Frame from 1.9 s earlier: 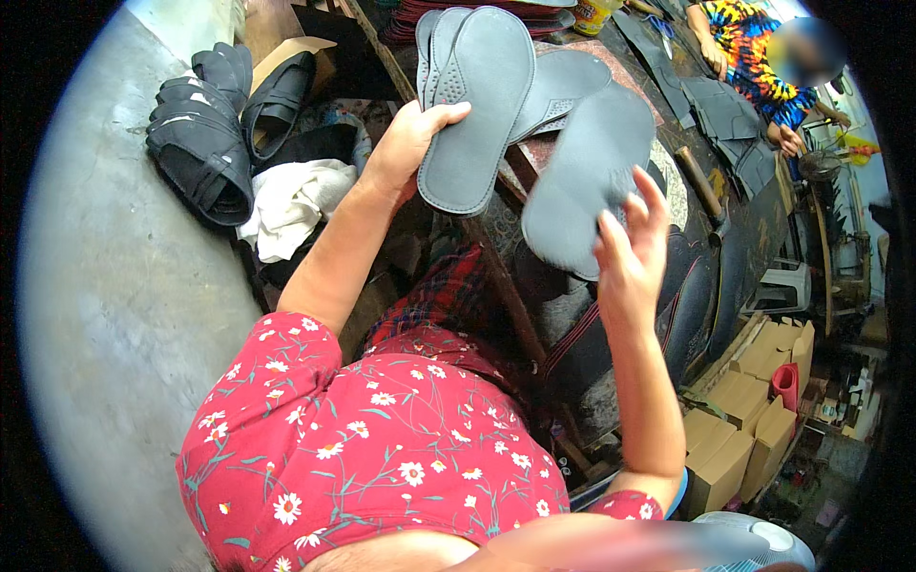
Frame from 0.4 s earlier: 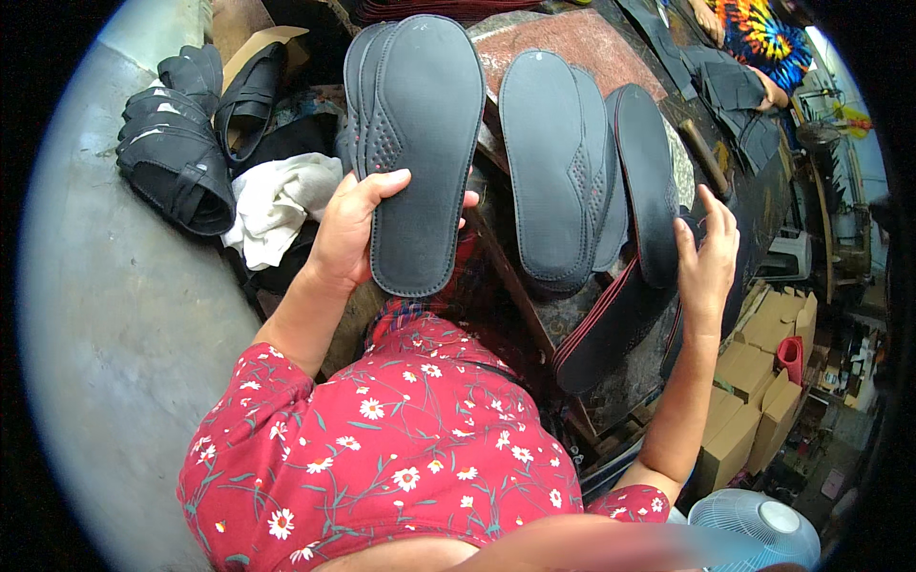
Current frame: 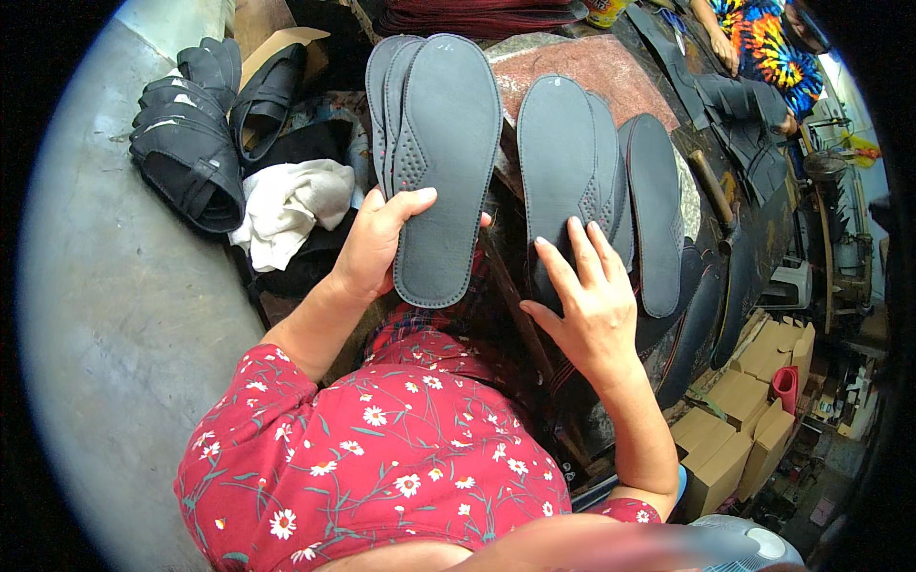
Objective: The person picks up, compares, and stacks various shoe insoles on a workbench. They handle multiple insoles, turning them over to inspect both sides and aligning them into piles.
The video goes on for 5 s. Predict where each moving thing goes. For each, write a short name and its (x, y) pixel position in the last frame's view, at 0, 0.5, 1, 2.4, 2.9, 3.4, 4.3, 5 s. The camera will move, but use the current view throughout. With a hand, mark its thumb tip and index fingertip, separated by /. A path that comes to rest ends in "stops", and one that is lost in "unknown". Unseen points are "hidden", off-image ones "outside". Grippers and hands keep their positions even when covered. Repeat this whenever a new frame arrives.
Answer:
fanned bunch of gray insoles: (441, 164) (455, 164) (469, 159) (477, 189) (459, 188) (458, 184) (517, 208) (525, 234)
gray insole marked 6: (558, 172) (519, 208) (532, 231) (689, 236) (659, 213) hidden hidden (657, 223)
gray insole marked 7: hidden (592, 216) (592, 216) (592, 216) (571, 212) (661, 219) (659, 220) (680, 243)
black insole with yellow underside: (447, 169) (464, 171) (478, 164) (485, 196) (467, 190) (464, 188) (592, 229) (592, 229)
left hand: (429, 189)/(462, 180) (479, 208)/(489, 192) (512, 205)/(522, 184) (468, 200)/(511, 210) (449, 191)/(492, 200) (449, 191)/(490, 194) (517, 230)/(528, 220) (511, 246)/(529, 230)
right hand: (529, 306)/(540, 239) (517, 351)/(518, 320) (549, 332)/(574, 299) (707, 273)/(724, 239) (567, 278)/(600, 221) (663, 285)/(697, 255) (649, 307)/(675, 279) (669, 305)/(696, 289)

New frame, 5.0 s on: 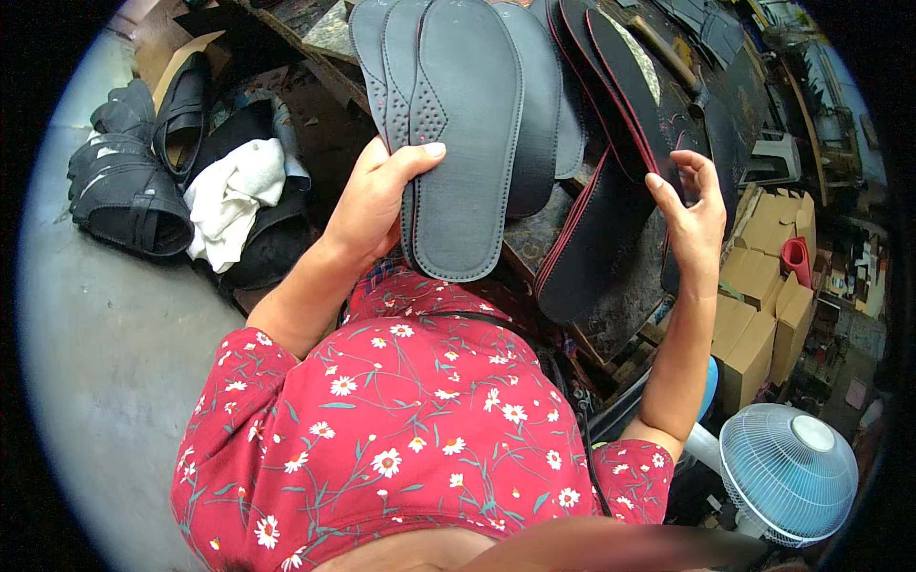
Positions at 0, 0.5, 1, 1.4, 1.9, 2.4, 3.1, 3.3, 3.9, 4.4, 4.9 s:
fanned bunch of gray insoles: (451, 132) (459, 129) (435, 125) (428, 121) (427, 126) (424, 128) (409, 126) (411, 128) (413, 131) (404, 129) (396, 129)
gray stitched insole: (575, 79) (568, 3) (568, 3) (568, 3) (568, 3) (568, 3) (568, 3) (601, 69) (578, 116) (500, 138) (494, 145)
gray insole marked 6: (604, 86) (595, 52) (582, 15) (612, 93) (616, 106) (619, 110) (499, 130) (496, 133) (496, 133) (496, 133) (495, 52)
gray insole marked 7: (633, 93) (687, 135) (629, 128) (529, 126) (529, 126) (529, 126) (529, 126) (529, 126) hidden hidden hidden
left hand: (435, 147)/(456, 128) (448, 153)/(467, 134) (428, 150)/(446, 132) (427, 147)/(440, 127) (428, 150)/(443, 132) (427, 153)/(440, 127) (426, 154)/(440, 132) (425, 156)/(437, 132) (426, 155)/(439, 135) (434, 159)/(444, 134) (448, 164)/(453, 139)
right hand: (648, 176)/(674, 154) (678, 203)/(709, 190) (631, 215)/(665, 190) (605, 196)/(643, 162) (653, 192)/(687, 162) (621, 186)/(654, 155) (574, 193)/(595, 163) (605, 152)/(642, 114) (613, 233)/(653, 175) (549, 195)/(597, 144) (536, 192)/(572, 147)

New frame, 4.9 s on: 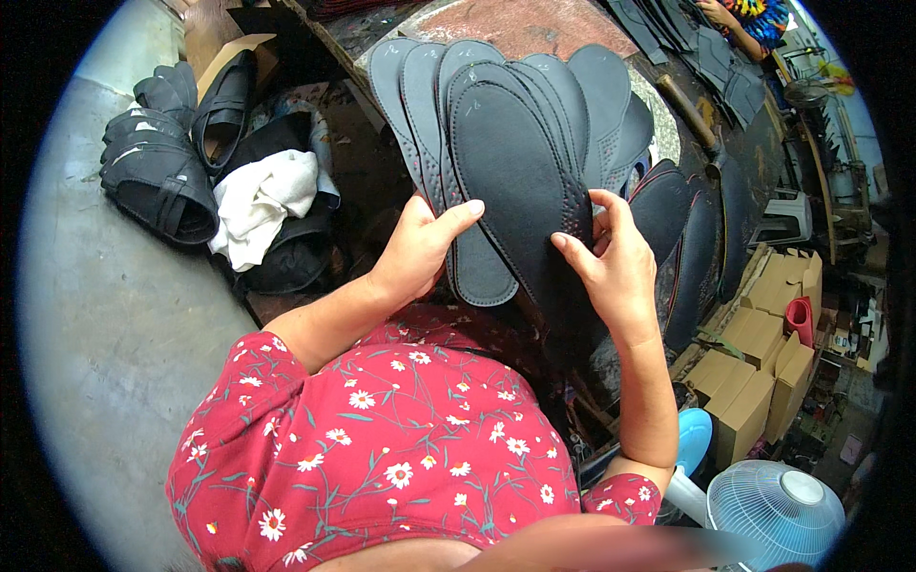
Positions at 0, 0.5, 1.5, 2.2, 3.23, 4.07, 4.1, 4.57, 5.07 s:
fanned bunch of gray insoles: (432, 164) (457, 166) (382, 138) (512, 150) (569, 232) (498, 48) (499, 39) (524, 20) (511, 21)
gray stitched insole: (522, 193) (614, 229) (604, 42) hidden (512, 20) hidden hidden hidden hidden
gray insole marked 6: (532, 103) (662, 150) hidden hidden hidden hidden hidden hidden hidden
left hand: (478, 205)/(484, 181) (469, 197)/(476, 175) (378, 164)/(393, 142) (488, 212)/(505, 182) (540, 256)/(554, 239) (517, 35)/outside (515, 24)/outside (488, 25)/outside (540, 177)/(551, 138)
right hand: (556, 241)/(594, 201) (631, 259)/(648, 233) (627, 39)/(612, 30) (535, 187)/(535, 163) (606, 260)/(607, 238) (656, 312)/(660, 296) (655, 314)/(658, 299) (647, 312)/(648, 303) (730, 251)/(753, 255)

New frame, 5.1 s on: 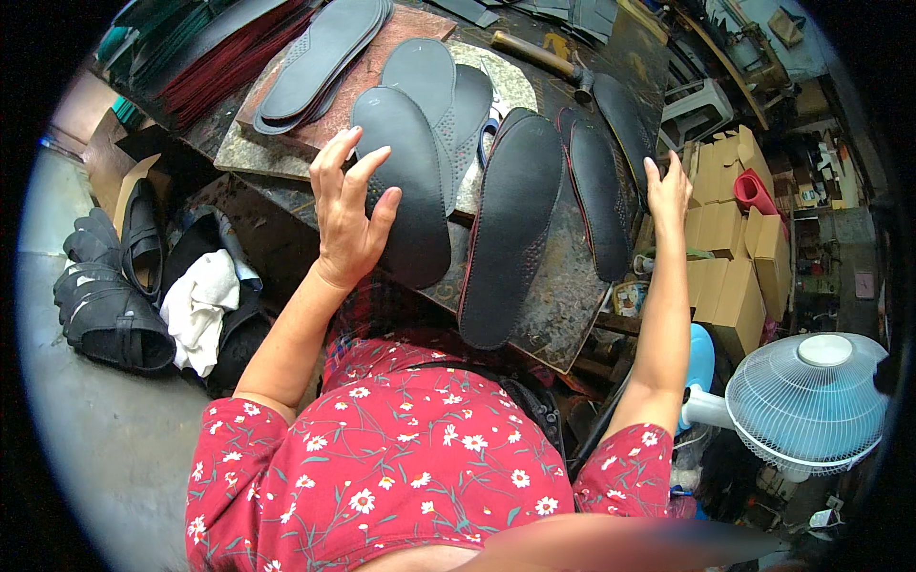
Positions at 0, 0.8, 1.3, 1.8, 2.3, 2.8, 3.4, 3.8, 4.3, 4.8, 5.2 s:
black insole with yellow underside: (406, 183) (406, 183) (406, 183) (406, 183) (406, 183) (406, 183) (406, 183) (406, 183) (410, 188) (649, 184) (608, 202)
bunch of black yellow-dotted insoles: (625, 132) (627, 119) (451, 195) (326, 202) (336, 193) (346, 195) (344, 190) (337, 201) (313, 207) (307, 194) (309, 191)
pair of black red-backed insoles: (597, 196) (597, 196) (597, 196) (588, 169) (603, 183) (598, 175) (605, 192) (603, 201) stops
left hand: (394, 187)/(385, 149) (488, 269)/(488, 204) (474, 252)/(501, 211) (332, 253)/(374, 198) (359, 249)/(385, 197) (363, 247)/(389, 195) (353, 244)/(378, 198) (342, 247)/(370, 194) (334, 243)/(349, 187) (320, 238)/(337, 186) (316, 235)/(333, 184)
right hand: (641, 163)/(669, 156) (633, 176)/(640, 148) (515, 268)/(522, 273) (576, 217)/(603, 184) (608, 230)/(634, 197) (611, 230)/(635, 194) (622, 236)/(646, 212) (590, 228)/(621, 197) (433, 236)/(438, 175) (667, 212)/(679, 175) (599, 254)/(636, 213)

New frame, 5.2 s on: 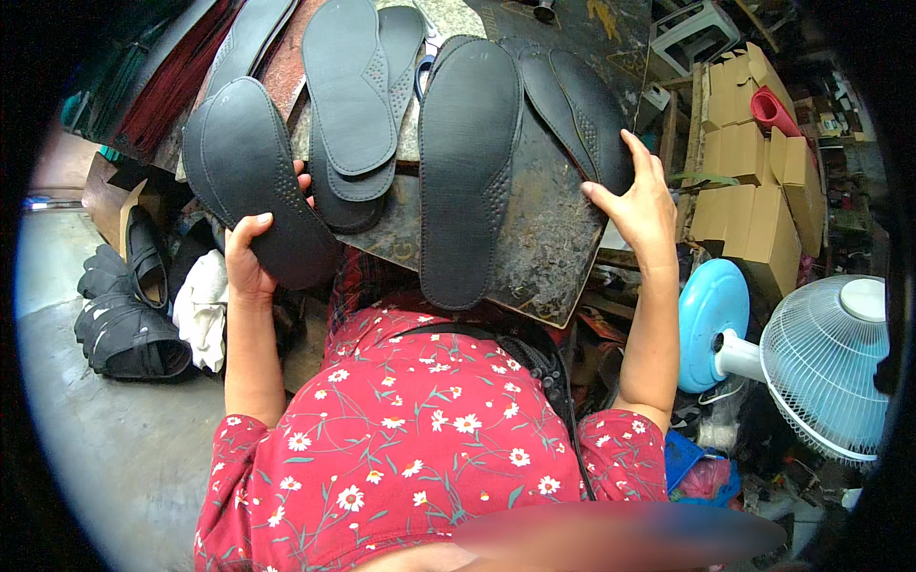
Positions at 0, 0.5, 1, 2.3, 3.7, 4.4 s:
black insole with yellow underside: (590, 122) (616, 75) (626, 47) (612, 40) (612, 40) (611, 33)
pair of black red-backed insoles: (548, 107) (548, 107) (548, 107) (544, 113) (556, 169) (560, 121)
right hand: (594, 185)/(631, 132) (650, 129)/(663, 114) (634, 76)/(668, 73) (609, 176)/(611, 163) (596, 233)/(632, 198) (615, 79)/(641, 62)

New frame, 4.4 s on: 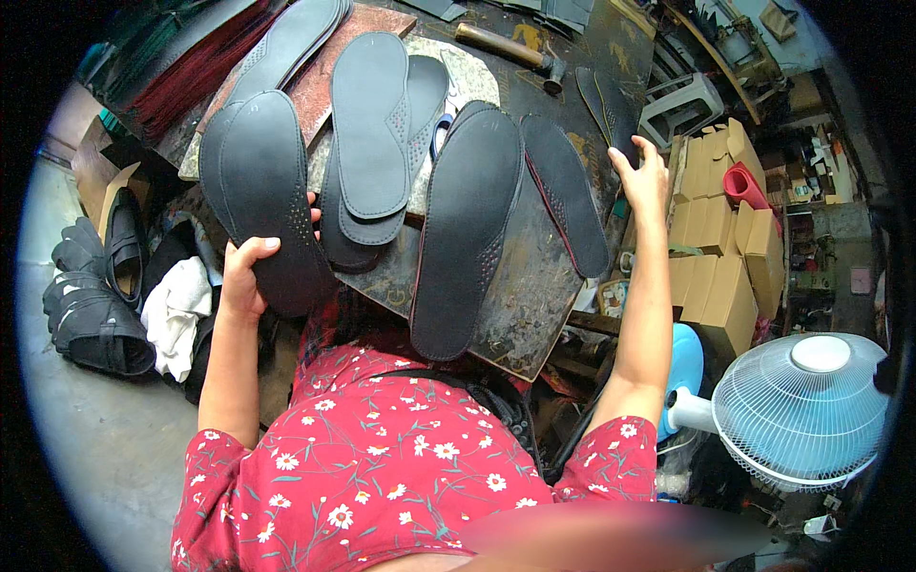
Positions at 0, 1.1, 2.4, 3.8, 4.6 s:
black insole with yellow underside: (613, 114) (609, 120) (564, 183) (592, 114) (594, 132)
thick stack of red-edged insoles: (465, 229) (465, 229) (465, 229) (465, 229) (566, 218)
right hand: (606, 156)/(632, 141) (612, 155)/(632, 143) (581, 247)/(598, 217) (593, 149)/(618, 128) (600, 194)/(619, 166)

